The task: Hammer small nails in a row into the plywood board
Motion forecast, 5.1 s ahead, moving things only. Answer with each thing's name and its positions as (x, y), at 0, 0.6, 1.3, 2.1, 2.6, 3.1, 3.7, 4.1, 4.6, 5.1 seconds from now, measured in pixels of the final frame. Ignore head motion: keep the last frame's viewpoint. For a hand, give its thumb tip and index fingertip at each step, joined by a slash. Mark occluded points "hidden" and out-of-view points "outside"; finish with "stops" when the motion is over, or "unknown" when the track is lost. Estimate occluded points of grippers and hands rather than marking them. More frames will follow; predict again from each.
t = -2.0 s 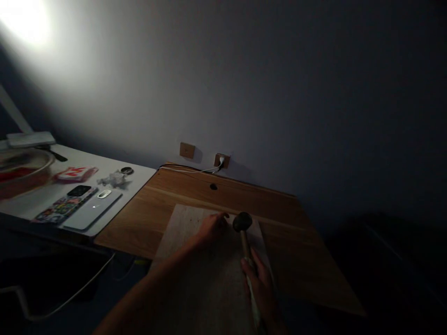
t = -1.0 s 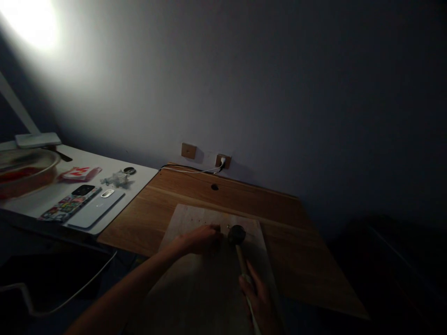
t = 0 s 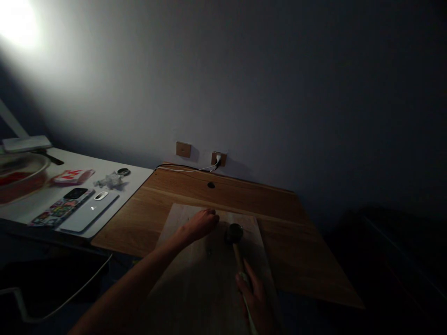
black-headed mallet with pale grip: (239, 258) (238, 257) (229, 240) (234, 257) (235, 258) (234, 258) (234, 258) (234, 258) (223, 239) (220, 238)
left hand: (213, 222)/(214, 228) (213, 225)/(219, 220) unknown
right hand: (238, 273)/(241, 258) (238, 271)/(240, 258) (225, 249)/(228, 237) (234, 272)/(236, 257) (235, 271)/(237, 258) (233, 271)/(236, 257) (233, 270)/(237, 258) (233, 271)/(236, 257) (220, 249)/(224, 237) (216, 246)/(220, 236)

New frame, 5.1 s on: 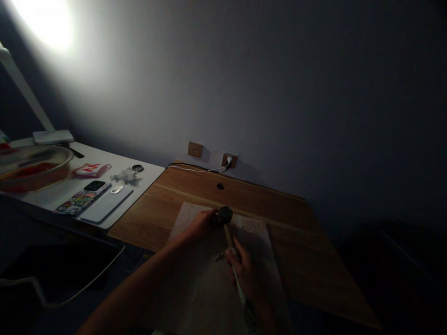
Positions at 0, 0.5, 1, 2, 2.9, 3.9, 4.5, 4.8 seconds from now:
black-headed mallet with pale grip: (230, 239) (242, 260) (241, 260) (241, 261) (228, 241) (238, 256) stops
left hand: (216, 224)/(221, 216) (217, 255)/(216, 250) (218, 257)/(218, 258) (206, 221)/(211, 222) (207, 221)/(213, 215) (219, 258)/(222, 258) (218, 257)/(222, 263) (215, 256)/(221, 262)
right hand: (227, 248)/(229, 237) (240, 272)/(242, 257) (241, 273)/(244, 258) (241, 274)/(244, 260) (225, 249)/(227, 237) (237, 266)/(240, 255) (235, 267)/(236, 257) (235, 267)/(237, 258)

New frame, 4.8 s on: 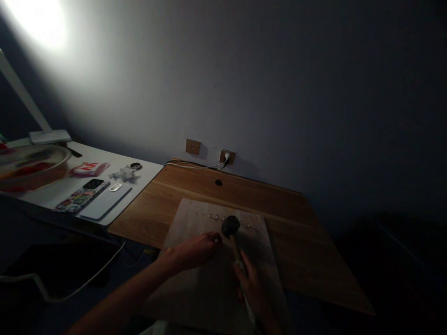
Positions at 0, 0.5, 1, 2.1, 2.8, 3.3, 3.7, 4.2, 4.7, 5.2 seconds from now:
black-headed mallet with pale grip: (236, 251) (236, 250) (237, 251) (236, 250) (214, 229) (215, 231) (226, 237) (232, 253) stops
small metal nail: (218, 240) (203, 221) (201, 213) (204, 214) stops
left hand: (214, 249)/(220, 255) (202, 225)/(207, 224) (199, 216)/(204, 213) (200, 216)/(207, 214) (198, 216)/(205, 205) (199, 217)/(205, 206) (199, 217)/(205, 206) (214, 260)/(220, 256) (196, 217)/(202, 217) (193, 214)/(199, 210)
right hand: (232, 259)/(235, 251) (231, 262)/(233, 250) (232, 261)/(236, 250) (231, 259)/(233, 248) (209, 236)/(211, 226) (210, 236)/(211, 227) (221, 246)/(221, 238) (230, 266)/(232, 253) (230, 264)/(232, 252) (227, 263)/(230, 251)

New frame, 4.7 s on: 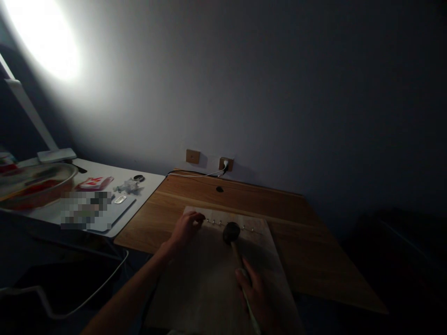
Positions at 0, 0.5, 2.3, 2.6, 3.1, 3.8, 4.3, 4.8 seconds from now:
plywood board: (221, 270) (221, 270) (221, 270) (221, 270) (233, 265) (299, 262) (291, 259) (233, 261)
small metal nail: (200, 221) (201, 218) (210, 218) stops
left hand: (200, 224)/(206, 224) (197, 221)/(203, 217) (188, 234)/(193, 226) (170, 256)/(177, 245) (187, 264)/(193, 255) (264, 278)/(267, 261) (257, 272)/(258, 268) (187, 258)/(194, 256)
right hand: (236, 268)/(237, 258) (234, 267)/(236, 256) (226, 280)/(230, 262) (215, 277)/(221, 265) (268, 289)/(266, 274) (348, 281)/(350, 274) (354, 284)/(356, 280) (298, 283)/(295, 276)

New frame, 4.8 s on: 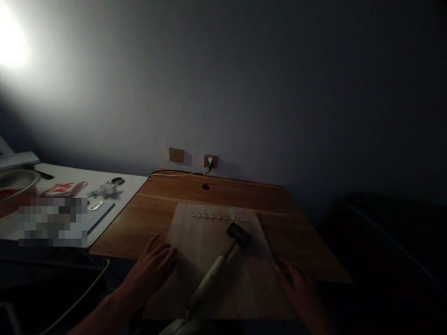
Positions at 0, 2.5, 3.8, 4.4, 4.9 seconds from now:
plywood board: (219, 256) (205, 263) stops
small metal nail: (243, 220) (230, 209) hidden hidden hidden
small metal nail: (193, 215) (181, 203) hidden hidden hidden
left hand: (171, 260)/(179, 256) (188, 203)/(187, 208) (196, 210)/(197, 213) (200, 204)/(199, 210) (199, 211)/(209, 215)
right hand: (278, 269)/(276, 262) (226, 202)/(226, 210) (205, 215)/(207, 210) (208, 211)/(208, 211) (193, 215)/(189, 217)

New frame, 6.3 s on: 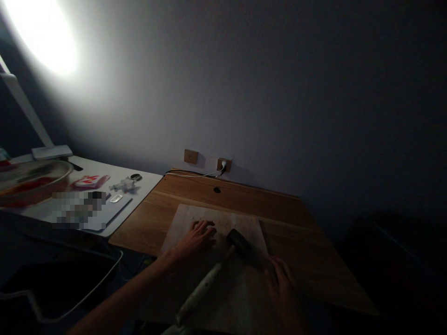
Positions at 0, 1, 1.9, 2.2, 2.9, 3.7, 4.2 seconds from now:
black-headed mallet with pale grip: (225, 260) (225, 260) (225, 260) (233, 270) (252, 274) (258, 265) (255, 267)
plywood board: (215, 266) (174, 242) (221, 268) stops
left hand: (214, 241)/(217, 235) (131, 238)/(130, 234) (172, 262)/(179, 254) (200, 250)/(206, 240) (216, 232)/(219, 231) (218, 238)/(221, 235) (219, 229)/(221, 225)
right hand: (268, 269)/(264, 260) (212, 270)/(208, 257) (276, 285)/(277, 277) (223, 286)/(221, 272) (254, 296)/(263, 275) (262, 291)/(260, 273) (261, 289)/(259, 280)

